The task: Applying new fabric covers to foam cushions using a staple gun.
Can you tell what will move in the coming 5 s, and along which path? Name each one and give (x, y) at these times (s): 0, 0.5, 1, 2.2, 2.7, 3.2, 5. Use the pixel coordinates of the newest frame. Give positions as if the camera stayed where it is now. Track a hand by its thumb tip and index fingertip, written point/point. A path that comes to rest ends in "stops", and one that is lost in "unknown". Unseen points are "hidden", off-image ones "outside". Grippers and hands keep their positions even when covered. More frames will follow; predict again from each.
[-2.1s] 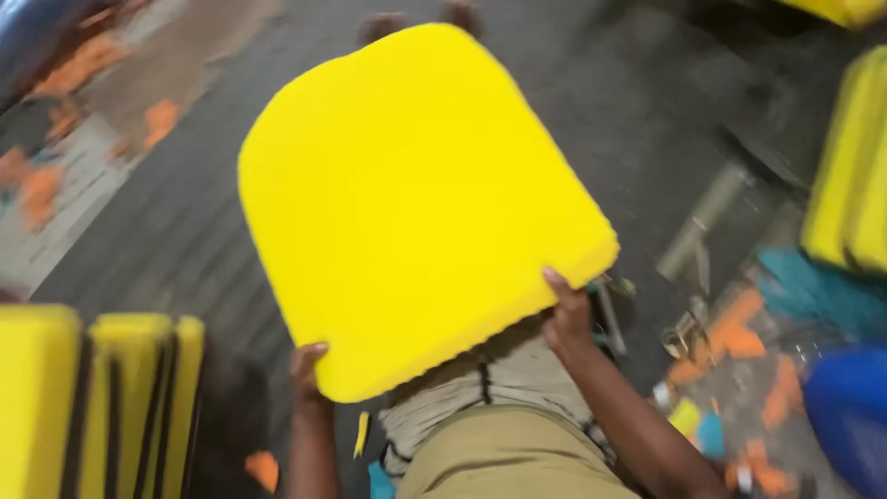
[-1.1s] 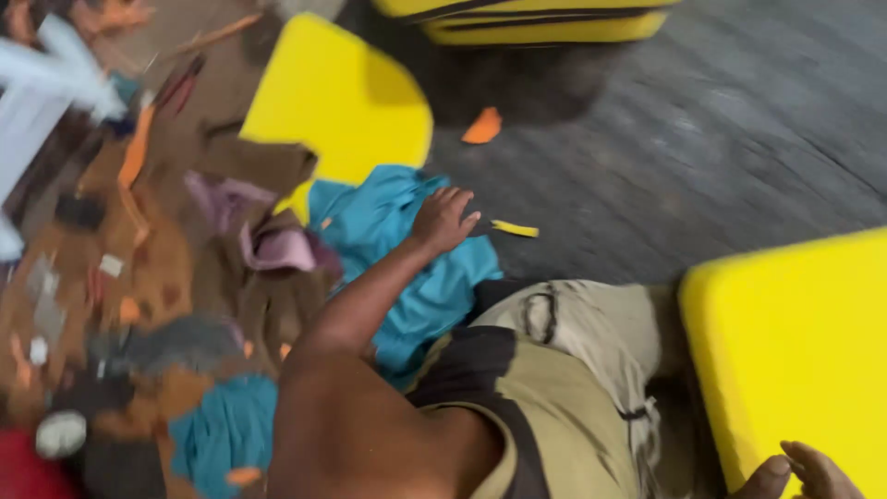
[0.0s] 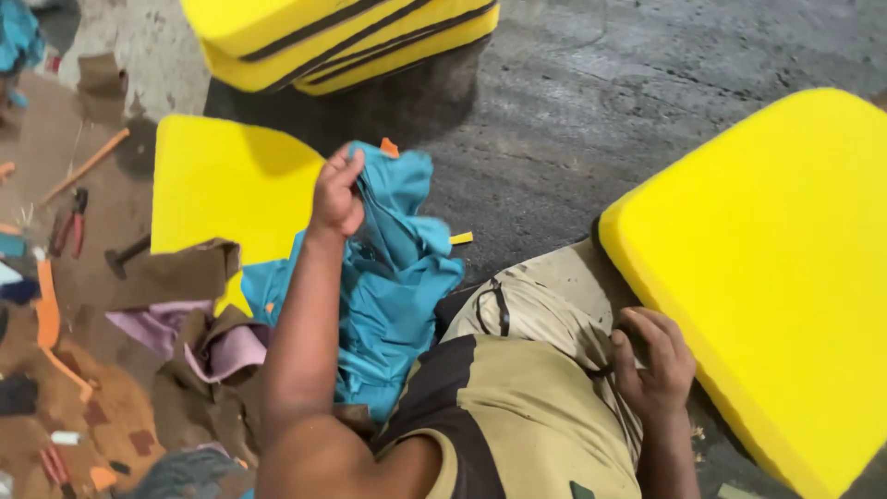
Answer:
teal fabric cover: (395, 229) (623, 115) (832, 248) outside outside outside outside
left hand: (356, 152)/(370, 149) (571, 100)/(608, 37) outside unknown
right hand: (617, 329)/(630, 313) (723, 258)/(806, 191) outside outside outside outside outside

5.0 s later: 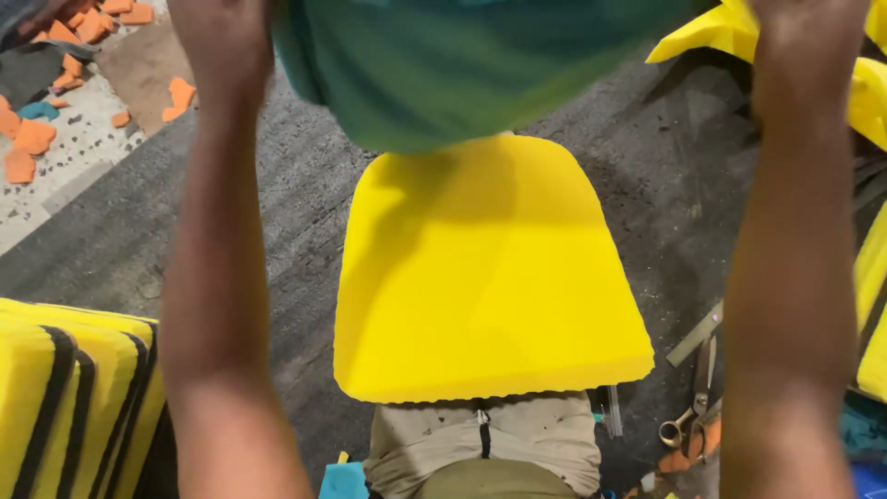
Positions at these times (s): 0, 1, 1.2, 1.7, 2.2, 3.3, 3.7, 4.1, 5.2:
yellow foam cushion with wooden base: (488, 270) (488, 270) (488, 270) (488, 270) (488, 270) (488, 270) (488, 270) (474, 255) (485, 290)
teal fabric cover: (464, 55) (476, 216) (476, 216) (461, 225) (460, 224) (458, 238) (455, 238) (465, 254) (481, 272)
right hand: (714, 36)/(711, 28) (738, 362)/(673, 252) (732, 361)/(671, 252) (624, 308)/(617, 283) (615, 304)/(598, 278) (622, 320)/(610, 302) (627, 263)/(628, 246) (604, 320)/(598, 291) (569, 173)/(579, 167)

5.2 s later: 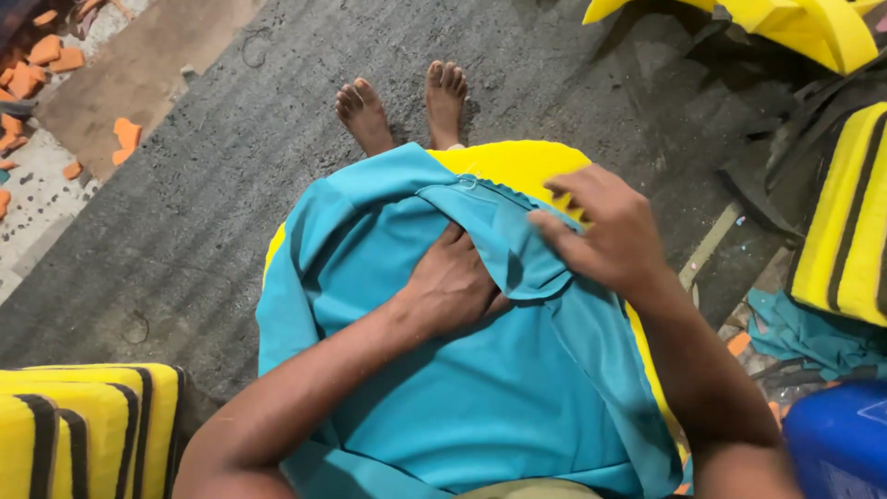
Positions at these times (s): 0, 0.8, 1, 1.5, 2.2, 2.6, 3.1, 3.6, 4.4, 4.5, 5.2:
teal fabric cover: (457, 340) (460, 346) (447, 340) (460, 366) (467, 354) (479, 352) (470, 344) (487, 345) (496, 342) (498, 332) (500, 332)
left hand: (519, 294)/(522, 245) (391, 196)/(330, 146) (349, 205)/(332, 185) (304, 293)/(289, 279) (304, 233)/(296, 229) (330, 233)/(323, 223) (319, 220)/(306, 223) (527, 345)/(539, 280) (565, 276)/(578, 178) (565, 276)/(578, 178) (566, 267)/(570, 166)
right hand: (536, 225)/(546, 214) (530, 198)/(548, 190) (523, 195)/(540, 187) (523, 196)/(541, 192) (555, 176)/(571, 172) (547, 192)/(565, 178) (555, 169)/(569, 171) (550, 163)/(557, 170) (607, 176)/(612, 174) (616, 167)/(620, 169) (593, 175)/(591, 185)

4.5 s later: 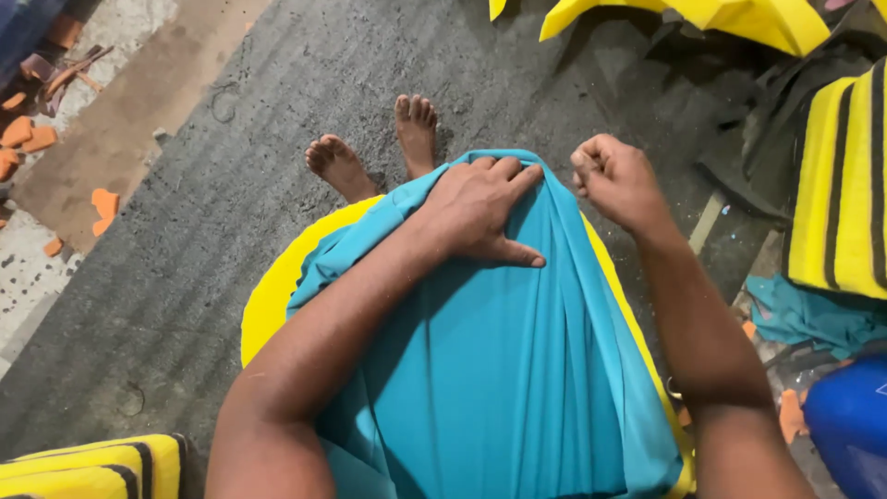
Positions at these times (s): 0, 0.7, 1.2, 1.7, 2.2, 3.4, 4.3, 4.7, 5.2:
yellow foam cushion with wooden base: (457, 340) (455, 340) (460, 347) (456, 338) (454, 349) (455, 337) (466, 324) (451, 320) (442, 322)
teal fabric cover: (478, 335) (484, 336) (485, 343) (460, 330) (446, 350) (446, 338) (465, 316) (449, 315) (428, 334)
left hand: (535, 271)/(536, 176) (535, 263)/(527, 165) (513, 237)/(470, 193) (356, 261)/(273, 209) (289, 294)/(282, 292) (257, 276)/(254, 267) (302, 251)/(299, 250) (274, 248)/(272, 256) (322, 464)/(315, 489)
right hand: (574, 162)/(579, 164) (556, 173)/(555, 183) (550, 172)/(544, 164) (418, 245)/(418, 136) (392, 243)/(363, 205) (326, 215)/(299, 205) (331, 166)/(335, 151) (267, 241)/(296, 224) (263, 260)/(298, 232)

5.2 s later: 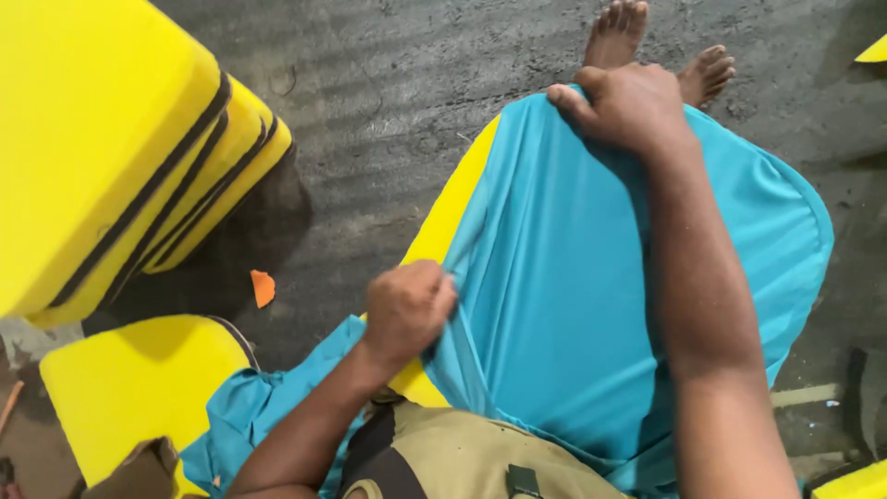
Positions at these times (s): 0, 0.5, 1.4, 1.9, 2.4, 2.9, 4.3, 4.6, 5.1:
yellow foam cushion with wooden base: (610, 284) (603, 296) (548, 277) (572, 272) (594, 283) (587, 255) (759, 240) (674, 243) (596, 238)
teal fabric cover: (617, 284) (607, 295) (554, 275) (576, 271) (598, 285) (592, 250) (760, 247) (661, 245) (588, 233)
left hand: (450, 281)/(428, 290) (397, 281)/(383, 283) (357, 273)/(393, 259) (364, 266)/(396, 255) (372, 270)/(404, 255) (535, 335)/(563, 287) (647, 12)/outside (708, 54)/(816, 15) (649, 101)/(697, 63)
right hand: (555, 97)/(591, 103) (510, 159)/(519, 132) (415, 374)/(388, 350) (385, 379)/(372, 362) (411, 379)/(401, 361) (420, 360)/(418, 345) (883, 400)/(877, 359) (578, 392)/(693, 409) (511, 389)/(587, 368)

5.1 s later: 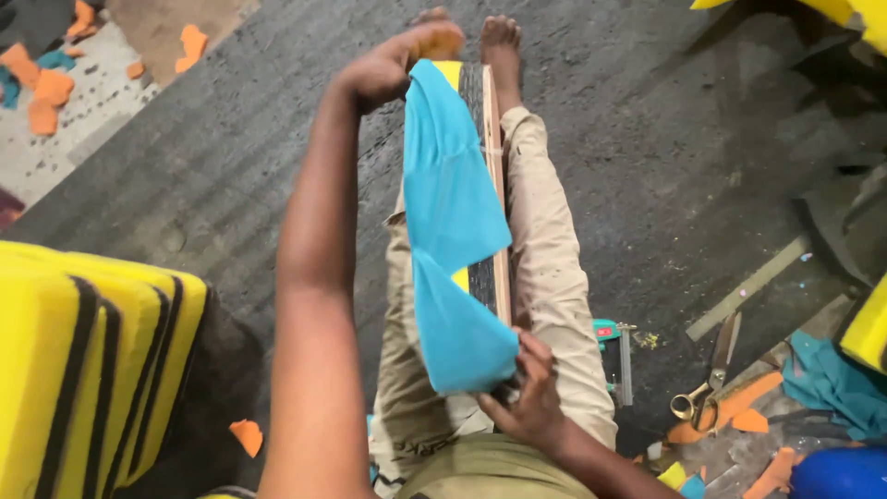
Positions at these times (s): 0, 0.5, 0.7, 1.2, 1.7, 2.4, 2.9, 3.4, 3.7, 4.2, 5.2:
yellow foam cushion with wooden base: (464, 229) (412, 239) (407, 247) (402, 245) (413, 244) (407, 246) (413, 238) (437, 195) (455, 218) (459, 224) (471, 233)
teal fabric cover: (455, 229) (403, 240) (400, 248) (409, 240) (411, 245) (404, 246) (402, 231) (394, 187) (422, 199) (430, 206) (450, 217)
teal pneumatic staple gun: (611, 356) (611, 356) (611, 356) (611, 356) (611, 356) (611, 356) (611, 356) (611, 356) (588, 348) (547, 254) (629, 247)
left hand: (437, 94)/(457, 43) (325, 170)/(364, 121) (316, 164)/(362, 114) (306, 163)/(355, 106) (313, 166)/(366, 99) (394, 174)/(349, 105) (438, 248)/(354, 169) (429, 245)/(367, 171) (463, 243)/(408, 167) (469, 247)/(420, 168) (484, 257)/(430, 168)
right hand: (476, 399)/(520, 344) (430, 222)/(458, 233) (443, 201)/(456, 211) (419, 63)/(433, 72) (460, 159)/(462, 190) (447, 236)/(445, 252) (452, 243)/(448, 254) (564, 278)/(573, 278) (570, 362)/(601, 341) (559, 276)/(573, 245) (609, 270)/(622, 253)

